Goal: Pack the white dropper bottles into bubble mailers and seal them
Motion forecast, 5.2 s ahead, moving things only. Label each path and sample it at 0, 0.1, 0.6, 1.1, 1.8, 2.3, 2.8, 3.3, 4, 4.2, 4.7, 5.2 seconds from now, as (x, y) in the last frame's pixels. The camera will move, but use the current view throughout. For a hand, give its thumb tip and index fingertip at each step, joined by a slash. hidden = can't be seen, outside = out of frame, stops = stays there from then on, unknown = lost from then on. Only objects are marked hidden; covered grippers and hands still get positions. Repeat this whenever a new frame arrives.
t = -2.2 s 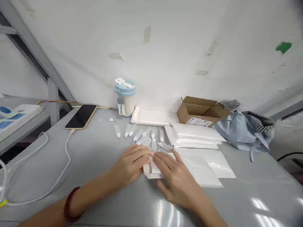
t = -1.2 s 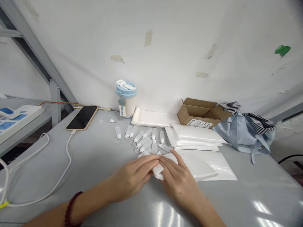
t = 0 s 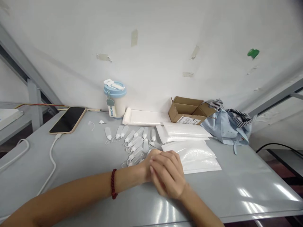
white bubble mailer: (188, 151) (190, 152) (195, 152) stops
white bubble mailer: (146, 117) (146, 117) (149, 117) (149, 116) (154, 131) (154, 139) (158, 160) (160, 163) (160, 163) (156, 165) (163, 152) (166, 153)
small white dropper bottle: hidden hidden hidden hidden hidden hidden (106, 133) (108, 133) (118, 141) (122, 146) hidden hidden
small white dropper bottle: hidden hidden (135, 171) (135, 171) (135, 171) (135, 171) (135, 171) (135, 171) (135, 171) (135, 171) (136, 169) (120, 135)
right hand: (154, 167)/(149, 165) (159, 156)/(156, 159) (158, 151)/(158, 162) (162, 145)/(160, 138) (163, 146)/(188, 137) (168, 152)/(157, 138) (157, 170)/(145, 143) (152, 163)/(148, 147) (153, 167)/(151, 146) (151, 169)/(149, 148) (161, 155)/(163, 139) (160, 157)/(162, 139)

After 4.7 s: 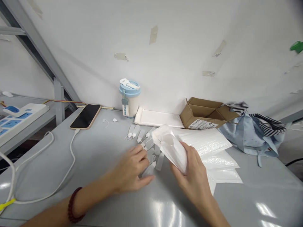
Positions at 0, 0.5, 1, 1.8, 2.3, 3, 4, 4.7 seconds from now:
white bubble mailer: (181, 158) (183, 159) (179, 166) (180, 162) (185, 162) (177, 170) (175, 173) (182, 181)
small white dropper bottle: (148, 171) (134, 135) (146, 145) hidden hidden hidden hidden hidden
small white dropper bottle: hidden (148, 162) (148, 162) (148, 162) (151, 163) (146, 148) hidden hidden
left hand: (154, 175)/(147, 170) (137, 139)/(135, 141) (140, 144)/(147, 142) (139, 143)/(140, 147) (142, 164)/(145, 165) (141, 149)/(146, 145) (143, 150)/(143, 152) (149, 168)/(155, 164)
right hand: (177, 161)/(180, 143) (175, 162)/(178, 143) (170, 169)/(167, 149) (173, 165)/(174, 147) (175, 160)/(178, 144) (168, 173)/(163, 152) (165, 175)/(159, 155) (161, 176)/(156, 157)

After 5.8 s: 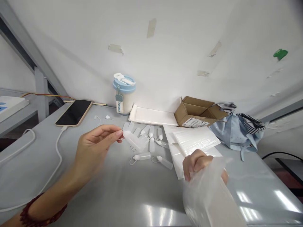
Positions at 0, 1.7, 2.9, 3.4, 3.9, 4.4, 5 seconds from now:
white bubble mailer: hidden (156, 192) (181, 199) (208, 145) (199, 131) stops
white bubble mailer: (153, 117) (153, 117) (153, 117) (153, 117) (153, 117) (158, 116) (161, 117)

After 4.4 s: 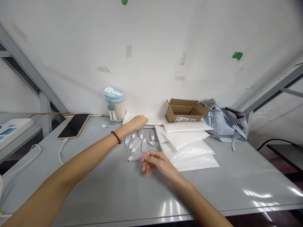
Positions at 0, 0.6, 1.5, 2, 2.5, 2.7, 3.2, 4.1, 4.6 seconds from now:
white bubble mailer: (147, 119) (149, 120) (152, 106) (145, 164) (130, 173) (127, 177) (140, 171) (145, 171) (142, 176)
small white dropper bottle: hidden hidden hidden hidden (118, 133) (118, 133) (118, 133) (116, 146) (127, 155)
left hand: (148, 126)/(148, 123) (147, 125)/(148, 122) (138, 114)/(144, 108) (126, 139)/(133, 131) (127, 154)/(127, 158) (131, 164)/(135, 163) (134, 160)/(128, 163) (111, 147)/(110, 149) (127, 150)/(131, 152)
right hand: (144, 157)/(143, 162) (144, 154)/(143, 161) (155, 141)/(147, 150) (153, 156)/(147, 151) (128, 194)/(136, 149) (124, 205)/(136, 155) (139, 191)/(137, 154) (147, 178)/(141, 156) (144, 187)/(135, 160)

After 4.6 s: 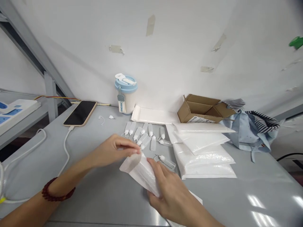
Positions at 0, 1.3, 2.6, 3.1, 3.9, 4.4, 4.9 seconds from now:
white bubble mailer: (159, 188) (167, 187) (165, 185) (167, 188) (163, 183) (154, 186) (153, 195)
small white dropper bottle: (128, 128) (128, 128) (129, 149) hidden hidden hidden hidden
left hand: (137, 150)/(141, 152) (143, 162)/(140, 173) (125, 148)/(126, 147) (136, 165)/(137, 167) (137, 157)/(132, 163) (143, 152)/(147, 151) (147, 162)/(145, 168)
right hand: (154, 193)/(145, 161) (156, 184)/(146, 159) (155, 183)/(146, 158) (154, 186)/(145, 160) (151, 177)/(151, 154) (149, 168)/(149, 158) (150, 163)/(154, 174)

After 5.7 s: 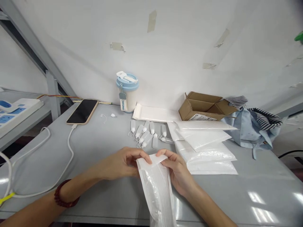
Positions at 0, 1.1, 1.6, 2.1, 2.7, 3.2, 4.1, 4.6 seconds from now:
white bubble mailer: (157, 195) (215, 125) (213, 125) stops
white bubble mailer: (156, 113) (156, 113) (156, 113) (164, 116) (163, 114) (153, 122) (139, 146) (139, 173)
left hand: (145, 176)/(152, 166) (189, 115)/(186, 118) (191, 116)/(187, 119) (157, 121)/(158, 116) (159, 114)/(163, 116) (149, 127)/(153, 130) (118, 129)/(114, 131) (118, 166)/(116, 166)
right hand: (160, 161)/(158, 157) (157, 153)/(151, 160) (155, 153)/(149, 162) (155, 153)/(149, 161) (156, 152)/(150, 161) (172, 153)/(171, 145) (161, 166)/(155, 154) (152, 191)/(147, 155)

